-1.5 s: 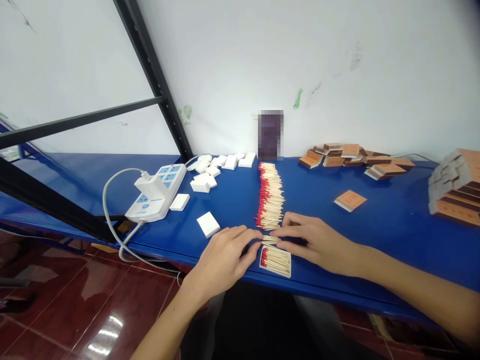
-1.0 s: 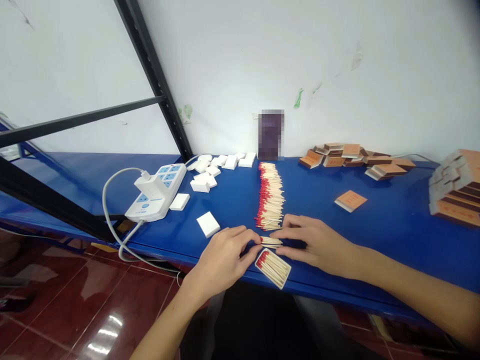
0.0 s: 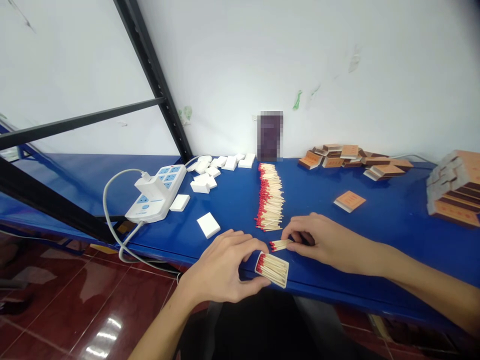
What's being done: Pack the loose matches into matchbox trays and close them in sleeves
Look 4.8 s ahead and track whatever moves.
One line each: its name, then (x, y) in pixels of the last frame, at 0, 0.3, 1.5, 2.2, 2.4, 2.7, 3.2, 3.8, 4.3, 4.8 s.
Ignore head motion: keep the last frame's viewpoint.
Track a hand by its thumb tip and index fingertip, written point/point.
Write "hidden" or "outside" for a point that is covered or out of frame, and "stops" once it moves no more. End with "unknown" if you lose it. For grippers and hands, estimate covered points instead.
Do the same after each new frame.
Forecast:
white matchbox tray: (272, 269) (272, 267) (271, 260) (274, 261) (277, 262) (275, 251) (275, 249) (276, 251) (277, 260) (263, 275)
orange matchbox sleeve: (349, 201) (349, 201) (349, 201) (349, 201) (349, 201) (343, 211) (332, 226) (301, 249) (299, 259) (281, 280)
small bunch of red-tipped matches: (280, 245) (283, 247) (272, 259) (273, 260) hidden hidden hidden hidden hidden hidden
left hand: (266, 283)/(268, 256) (266, 280)/(266, 255) (272, 275)/(263, 253) (262, 272)/(268, 264) (266, 275)/(269, 268) (267, 265)/(268, 252) (266, 260)/(275, 249) (268, 265)/(276, 250) (273, 277)/(275, 247) (281, 305)/(267, 249)
right hand: (285, 243)/(288, 249) (291, 245)/(300, 252) (278, 259)/(285, 266) (281, 252)/(286, 259) (280, 249)/(284, 257) (324, 206)/(320, 202) (337, 233)/(320, 224) (302, 264)/(288, 248) (298, 277)/(281, 260) (286, 297)/(264, 275)

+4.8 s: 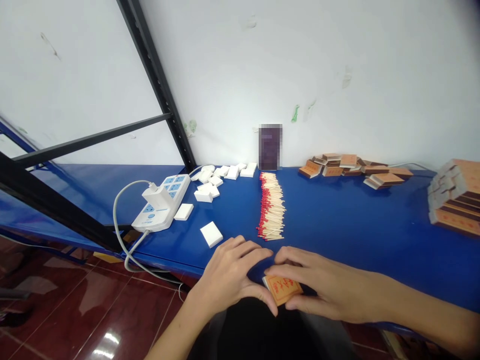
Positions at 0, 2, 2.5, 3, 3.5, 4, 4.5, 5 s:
white matchbox tray: (211, 234) (243, 247) (259, 263) (265, 267) (265, 267) (266, 269) stops
orange matchbox sleeve: (389, 179) (389, 179) (379, 184) (371, 189) (333, 222) stops
left hand: (284, 316)/(270, 258) (236, 256)/(239, 248) (253, 260)/(258, 266) (237, 238)/(230, 260) (238, 245)/(230, 266) (258, 278)/(256, 287) (259, 281)/(258, 266) (265, 287)/(261, 263)
right hand: (289, 307)/(267, 284) (460, 222)/(424, 201) unknown

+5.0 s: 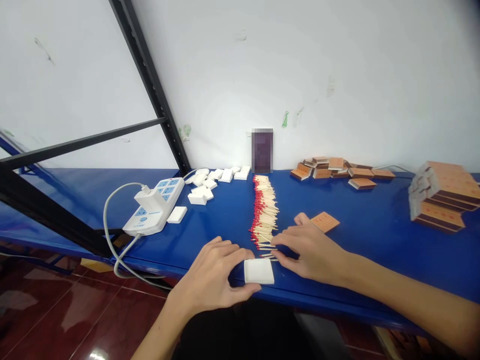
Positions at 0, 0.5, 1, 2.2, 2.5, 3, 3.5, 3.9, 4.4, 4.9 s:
white matchbox tray: (259, 271) (265, 280) stops
left hand: (257, 288)/(253, 263) (261, 297)/(259, 271) (264, 298)/(261, 260) (264, 296)/(262, 265) (262, 298)/(260, 269) (262, 297)/(257, 269) (262, 299)/(258, 272) stops
right hand: (274, 247)/(276, 252) (272, 248)/(272, 254) (274, 241)/(274, 247) (275, 256)/(272, 263) (276, 257)/(266, 262) (276, 260)/(267, 266) (276, 254)/(268, 259) (275, 256)/(268, 267) (276, 251)/(268, 258) (277, 249)/(274, 259)

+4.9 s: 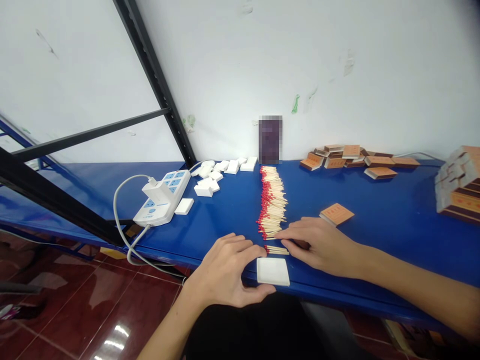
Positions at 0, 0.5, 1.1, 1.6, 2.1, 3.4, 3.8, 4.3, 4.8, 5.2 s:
left hand: (271, 290)/(265, 262) (272, 294)/(260, 259) (271, 291)/(263, 260) (271, 288)/(266, 252) (270, 287)/(264, 255) (272, 277)/(263, 240) (271, 276)/(263, 241) (269, 272)/(264, 239) (270, 270)/(264, 235) (271, 269)/(264, 234)
right hand: (285, 240)/(282, 250) (285, 243)/(281, 251) (285, 246)/(279, 254) (288, 252)/(276, 258) (287, 252)/(272, 256) (286, 241)/(273, 241) (286, 242)/(273, 242) (286, 242)/(277, 247) (286, 238)/(272, 236) (286, 237)/(272, 234)

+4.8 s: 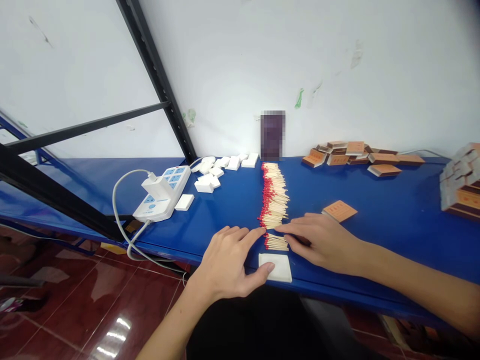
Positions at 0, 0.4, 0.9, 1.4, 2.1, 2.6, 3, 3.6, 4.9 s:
left hand: (271, 266)/(265, 232) (272, 266)/(265, 231) (272, 268)/(265, 232) (271, 269)/(266, 233) (267, 283)/(267, 260) (268, 287)/(265, 264) (268, 285)/(266, 263) (271, 279)/(266, 254) (271, 281)/(264, 258)
right hand: (287, 235)/(274, 233) (288, 234)/(273, 231) (289, 234)/(275, 235) (287, 237)/(282, 243) (279, 247)/(273, 241) (278, 241)/(272, 246) (281, 240)/(276, 246) (281, 237)/(278, 243) (282, 241)/(279, 247)

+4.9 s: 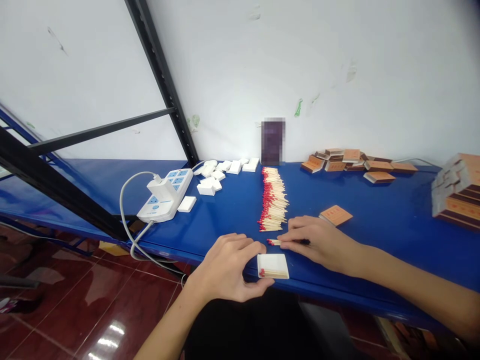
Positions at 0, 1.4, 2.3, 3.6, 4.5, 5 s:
small bunch of red-tipped matches: (276, 242) (272, 265) (277, 270) stops
left hand: (270, 280)/(264, 259) (277, 273)/(264, 254) (276, 281)/(265, 256) (250, 244)/(263, 230) (250, 245)/(264, 232) (253, 243)/(262, 232)
right hand: (281, 242)/(278, 248) (282, 259)/(284, 268) (286, 237)/(284, 241) (281, 234)/(271, 232) (280, 236)/(273, 237) (282, 235)/(274, 237)

